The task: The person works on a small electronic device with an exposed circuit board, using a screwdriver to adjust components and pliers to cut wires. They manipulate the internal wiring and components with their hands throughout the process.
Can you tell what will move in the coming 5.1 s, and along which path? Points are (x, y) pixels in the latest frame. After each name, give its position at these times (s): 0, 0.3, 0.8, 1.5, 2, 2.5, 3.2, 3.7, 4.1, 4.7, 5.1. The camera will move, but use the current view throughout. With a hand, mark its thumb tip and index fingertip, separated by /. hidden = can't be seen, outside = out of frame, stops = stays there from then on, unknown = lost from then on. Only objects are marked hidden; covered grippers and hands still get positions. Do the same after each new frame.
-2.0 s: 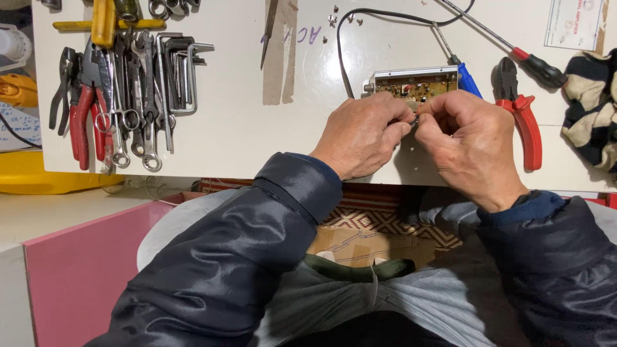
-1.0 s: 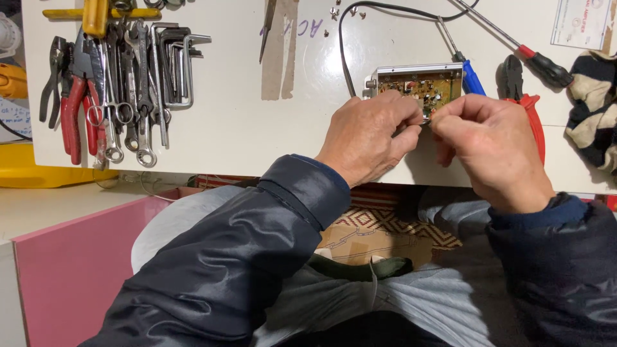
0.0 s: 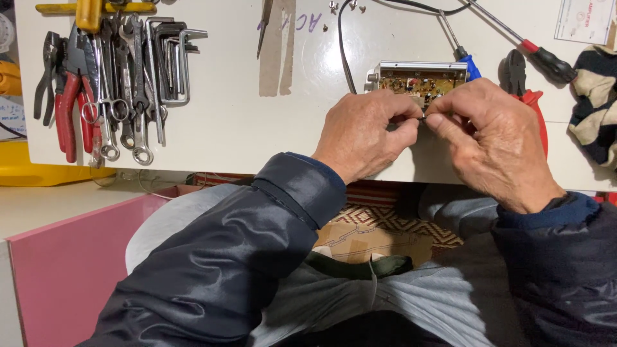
left hand: (411, 124)/(414, 120) (410, 120)/(414, 121) (412, 117)/(411, 119) (404, 103)/(408, 103) (412, 134)/(418, 144) (403, 144)/(414, 140) (401, 142)/(411, 140) (403, 144)/(409, 140) (398, 142)/(404, 146) (401, 135)/(411, 135) (399, 139)/(408, 130)
right hand: (438, 120)/(435, 117) (439, 119)/(437, 116) (439, 121)/(436, 118) (437, 121)/(437, 119) (431, 132)/(428, 125) (423, 148)/(424, 140) (424, 144)/(423, 137) (422, 140)/(422, 140) (421, 143)/(423, 137) (419, 143)/(419, 136) (423, 138)/(422, 127)

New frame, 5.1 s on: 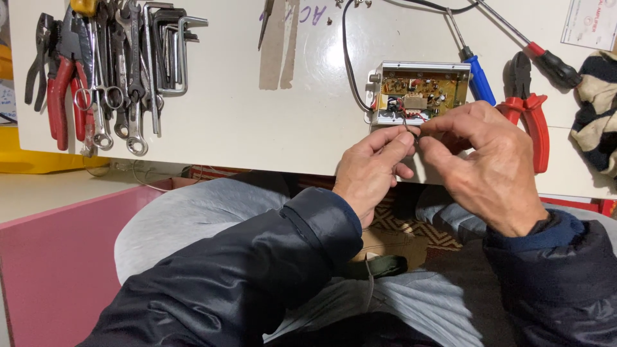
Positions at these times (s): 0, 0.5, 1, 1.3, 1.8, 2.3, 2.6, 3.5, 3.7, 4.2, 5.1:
right hand: (429, 141)/(428, 131) (418, 135)/(428, 134) (421, 135)/(421, 123) (421, 135)/(420, 130) (415, 132)/(430, 134) (423, 135)/(431, 133) (422, 131)/(434, 132) (426, 129)/(437, 132) (426, 132)/(437, 133) (426, 133)/(436, 130) (430, 140)/(428, 133)

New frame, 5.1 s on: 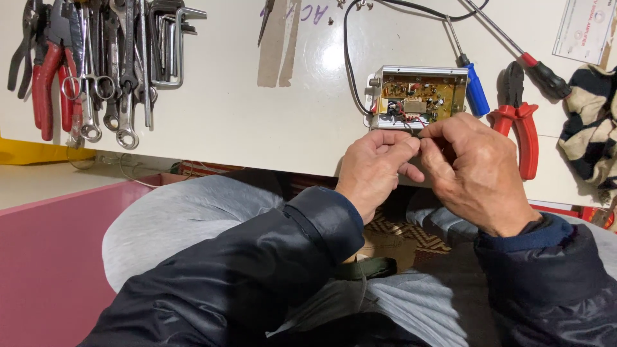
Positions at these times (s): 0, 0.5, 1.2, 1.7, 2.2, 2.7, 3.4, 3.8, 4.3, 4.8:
open metal electronic device with circuit board: (421, 97) (421, 97) (420, 100) (421, 99) (419, 102) (408, 99) stops
small piece of black tape: (416, 133) (419, 133) (421, 135) (421, 134) (424, 135) (452, 130) (493, 122) (543, 112) (589, 106) (438, 122)
left hand: (411, 146)/(412, 143) (413, 144)/(415, 139) (415, 145)/(416, 144) (415, 147)/(418, 142) (417, 147)/(422, 147) (420, 156)/(421, 154) (408, 161)/(409, 155) (439, 197)/(435, 191) (433, 108)/(431, 102) (422, 129)/(423, 121)
right hand: (429, 145)/(428, 138) (432, 142)/(431, 135) (434, 142)/(433, 137) (433, 138)/(437, 142) (440, 137)/(440, 139) (462, 118)/(459, 118) (515, 126)/(510, 123) (564, 119)/(547, 126) (602, 111)/(592, 122) (452, 127)/(440, 138)

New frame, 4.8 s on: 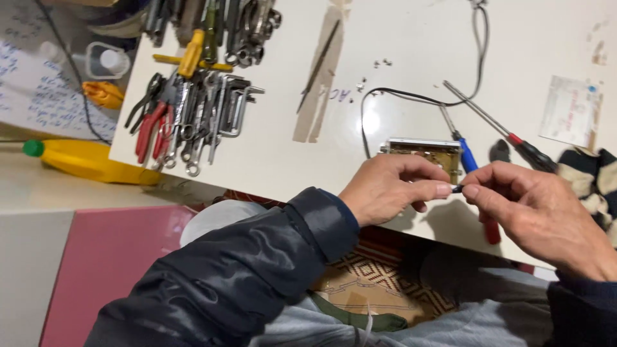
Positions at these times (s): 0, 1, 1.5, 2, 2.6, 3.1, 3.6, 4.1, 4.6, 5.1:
open metal electronic device with circuit board: (422, 164) (422, 164) (422, 164) (422, 164) (422, 164) (422, 164) (433, 168) (432, 168) (436, 171) (436, 172)
small piece of black tape: (457, 189) (301, 140) (260, 127) (259, 126) (275, 126) (277, 128) stops
left hand: (442, 194)/(444, 187) (373, 167)/(379, 152) (257, 131)/(261, 127) (260, 134)/(265, 127) (266, 119)/(259, 126) (313, 92)/(309, 96) (410, 191)/(419, 179) (417, 186)/(415, 184) stops
right hand: (472, 194)/(463, 203) (443, 193)/(431, 176) (443, 195)/(439, 182) (444, 202)/(440, 185) (448, 198)/(452, 189) (444, 203)/(440, 190) (448, 192)/(447, 191) (442, 194)/(436, 186) (440, 189)/(443, 189) (441, 185)/(443, 180)

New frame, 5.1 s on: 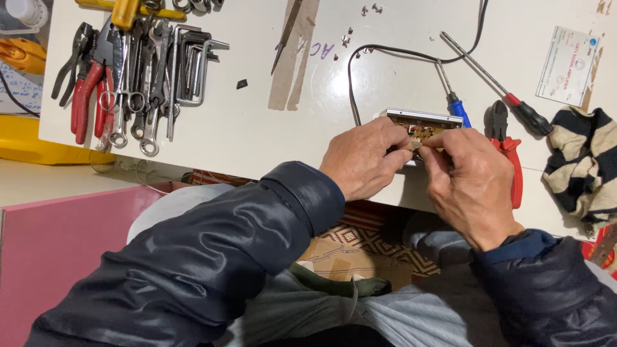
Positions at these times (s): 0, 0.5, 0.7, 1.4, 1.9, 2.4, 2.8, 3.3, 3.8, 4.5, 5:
red-handled cutting pliers: (500, 146) (500, 146) (500, 146) (511, 142) (472, 197) (447, 197) (448, 196) (449, 197) (453, 199) (529, 150) (512, 145)
left hand: (404, 153)/(399, 155) (406, 155)/(400, 158) (408, 156)/(405, 158) (410, 155)/(413, 154) (416, 154)/(417, 154) (415, 156)/(418, 154) (415, 156)/(417, 157) (415, 156)/(419, 159) (412, 155)/(414, 160) (380, 139)/(393, 130) (394, 145)/(402, 129)
right hand: (430, 152)/(432, 147) (418, 148)/(422, 153) (416, 153)/(428, 144) (491, 178)/(541, 137) (463, 234)/(469, 216) (441, 230)/(449, 207) (440, 228)/(446, 209) (444, 230)/(452, 223) (446, 227)/(457, 233) (517, 178)/(536, 190) (500, 172)/(522, 182)

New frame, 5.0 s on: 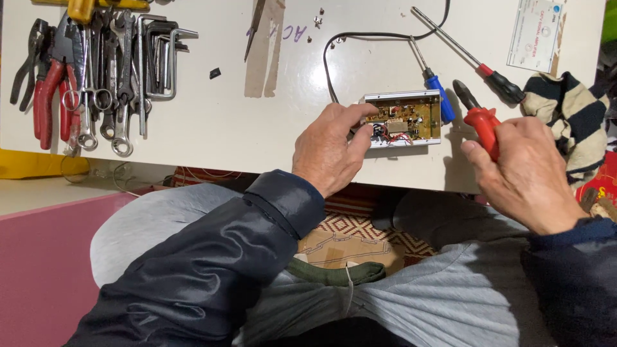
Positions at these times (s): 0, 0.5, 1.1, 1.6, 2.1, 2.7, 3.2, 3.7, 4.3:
red-handled cutting pliers: (479, 118) (470, 118) (471, 106) stops
left hand: (364, 129)/(371, 111) (377, 129)/(378, 127) (381, 129)/(379, 132) (382, 140)/(384, 135) (383, 130)/(380, 128) (375, 141)/(375, 143) (375, 163)/(378, 152) (375, 166)/(376, 158) (379, 168)/(377, 164)
right hand: (471, 146)/(492, 153) (460, 146)/(486, 130) (434, 132)/(431, 128) (435, 130)/(434, 139) (439, 134)/(437, 136) (440, 132)/(437, 134) (432, 136)/(429, 131) (432, 138)/(431, 133) (436, 137)/(433, 136)

